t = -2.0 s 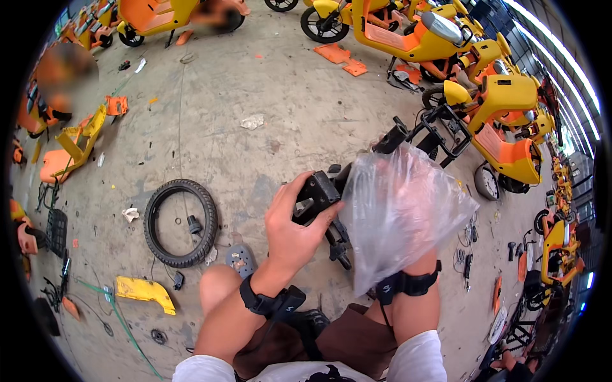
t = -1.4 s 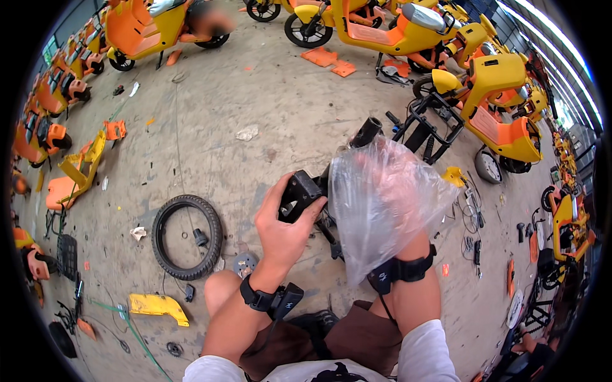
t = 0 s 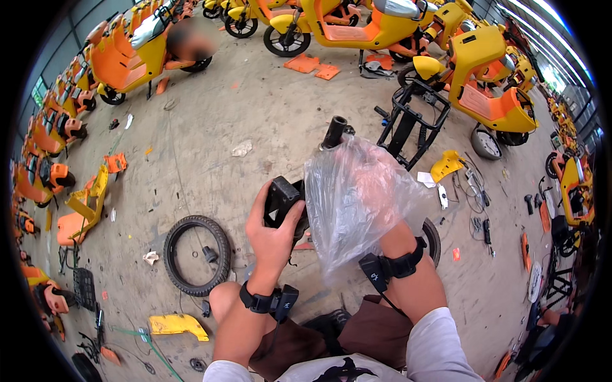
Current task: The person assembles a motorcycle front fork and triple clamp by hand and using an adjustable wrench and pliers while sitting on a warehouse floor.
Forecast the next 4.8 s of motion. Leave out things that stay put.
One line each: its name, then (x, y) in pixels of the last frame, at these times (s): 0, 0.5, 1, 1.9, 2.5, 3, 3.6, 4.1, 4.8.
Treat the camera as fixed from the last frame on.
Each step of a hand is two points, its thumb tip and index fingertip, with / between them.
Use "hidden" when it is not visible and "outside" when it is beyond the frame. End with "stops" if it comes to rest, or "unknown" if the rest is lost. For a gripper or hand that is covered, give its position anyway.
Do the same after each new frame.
clear plastic bag: (357, 199) (485, 195) (469, 302) (465, 317) stops
large silver adjustable wrench: hidden hidden (396, 355) (415, 344) (420, 262) (354, 260) (349, 264) (349, 269) (231, 191)
left hand: (299, 205)/(273, 184) (285, 205)/(262, 184) (269, 188)/(246, 171) (288, 203)/(263, 183) (297, 206)/(269, 185) (290, 214)/(266, 191) (287, 209)/(263, 186) (287, 211)/(264, 188) (286, 202)/(271, 183)
right hand: (345, 154)/(344, 145) (517, 172)/(507, 162) (452, 310)/(451, 313) (409, 355)/(417, 354) (434, 237)/(417, 244) (349, 232)/(338, 241) (342, 218)/(329, 229) (341, 219)/(329, 229) (266, 166)/(254, 168)

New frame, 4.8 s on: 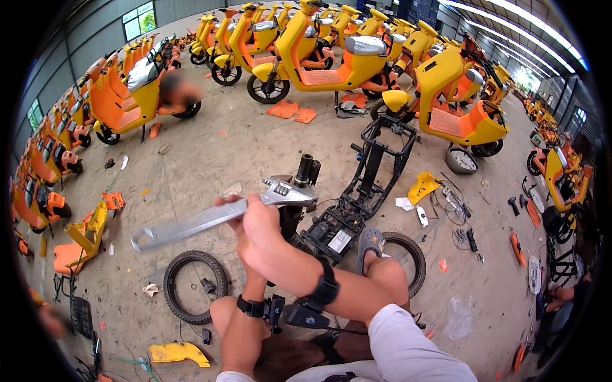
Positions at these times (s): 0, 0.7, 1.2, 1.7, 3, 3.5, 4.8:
large silver adjustable wrench: (229, 212) (333, 270) (334, 263) (322, 269) (340, 260) (324, 269) (273, 261)
right hand: (255, 193)/(246, 196) (330, 226)/(316, 235) (324, 232)/(315, 243) (314, 235)/(305, 245) (328, 232)/(319, 242) (316, 234)/(303, 244) (283, 219)/(275, 228)

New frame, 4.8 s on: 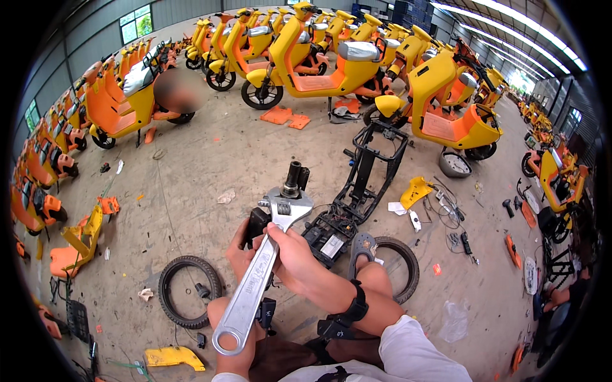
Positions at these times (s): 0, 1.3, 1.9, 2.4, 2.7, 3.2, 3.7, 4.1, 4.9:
large silver adjustable wrench: (261, 267) (241, 258) (230, 244) (217, 198) (216, 188) (204, 188) (210, 250) (287, 263) (319, 278)
left hand: (259, 237)/(246, 220) (269, 251)/(246, 221) (214, 268)/(194, 240) (159, 192)/(167, 183) (163, 168)/(176, 167) (151, 170)/(164, 169) (133, 261)/(143, 240) (226, 339)/(236, 304) (345, 331)/(346, 324)
right hand: (271, 227)/(263, 235) (264, 215)/(253, 223) (251, 218)/(241, 225) (236, 205)/(220, 203) (233, 200)/(226, 193) (222, 214)/(217, 206) (222, 252)/(207, 251) (294, 245)/(284, 237) (310, 253)/(296, 256)

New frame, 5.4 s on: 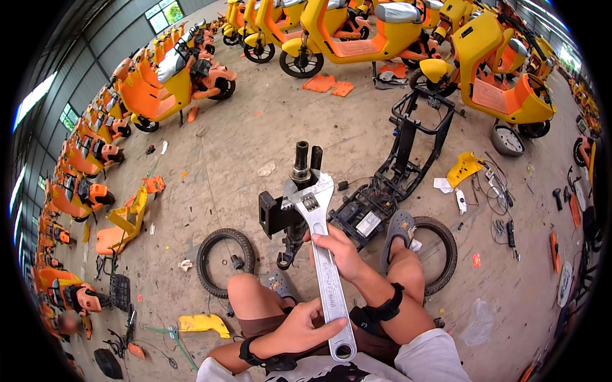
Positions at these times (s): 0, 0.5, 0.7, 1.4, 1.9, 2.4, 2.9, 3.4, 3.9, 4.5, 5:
large silver adjustable wrench: (326, 265) (281, 256) (259, 251) (260, 262) (334, 267) (341, 262) (279, 263) (238, 238) (295, 269) (337, 261) (304, 268)
left hand: (342, 322)/(345, 313) (266, 312)/(282, 306) (228, 299)/(251, 297) (207, 319)/(228, 314) (352, 330)/(355, 315) (367, 316)/(364, 305) (264, 312)/(280, 310) (194, 268)/(207, 281) (292, 341)/(298, 332) (359, 318)/(358, 309) (305, 320)/(310, 315)
right hand: (316, 233)/(305, 237) (282, 230)/(278, 236) (268, 229)/(263, 230) (256, 265)/(250, 258) (330, 247)/(315, 249) (335, 238)/(321, 242) (288, 239)/(277, 241) (247, 228)/(243, 227) (298, 236)/(283, 261) (327, 222)/(320, 250) (303, 225)/(292, 249)

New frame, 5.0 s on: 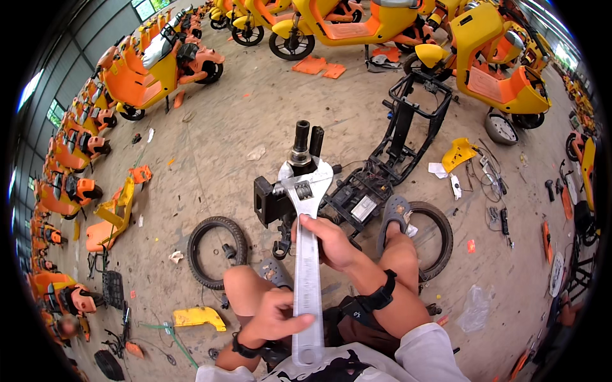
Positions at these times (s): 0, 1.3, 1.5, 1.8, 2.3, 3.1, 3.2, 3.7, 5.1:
large silver adjustable wrench: (307, 260) (316, 265) (322, 258) (334, 256) (275, 248) (286, 260) (303, 259) (336, 252) (280, 259)
left hand: (311, 316)/(315, 311) (321, 328)/(321, 319) (335, 320)/(338, 312) (353, 311)/(354, 303) (249, 304)/(269, 307) (277, 326)/(283, 321) (305, 327)/(307, 319) (353, 308)/(355, 300) (256, 325)/(262, 325)
right hand: (305, 212)/(293, 239) (308, 231)/(298, 241) (313, 223)/(306, 237) (320, 215)/(312, 230) (277, 217)/(268, 231) (288, 224)/(276, 250) (299, 220)/(288, 249) (321, 206)/(315, 234) (276, 235)/(265, 255)

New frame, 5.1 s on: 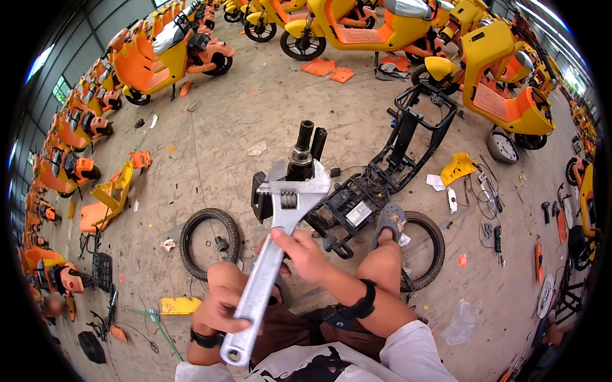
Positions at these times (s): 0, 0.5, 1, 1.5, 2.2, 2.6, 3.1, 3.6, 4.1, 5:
large silver adjustable wrench: (271, 256) (325, 257) (303, 257) (249, 242) (265, 251) (323, 258) (331, 254) (275, 254) (293, 261) (308, 255)
left hand: (243, 320)/(248, 321) (338, 313)/(338, 306) (303, 314)/(308, 306) (210, 286)/(218, 296) (250, 327)/(252, 317) (331, 318)/(332, 311) (347, 308)/(348, 303) (264, 303)/(272, 308) (285, 319)/(288, 315) (310, 318)/(313, 312)
right hand: (269, 233)/(257, 251) (321, 209)/(308, 241) (301, 211)/(291, 238) (263, 209)/(246, 225) (267, 235)/(254, 248) (313, 221)/(303, 248) (316, 212)/(312, 237) (276, 214)/(269, 235) (286, 229)/(282, 243) (296, 231)/(293, 244)

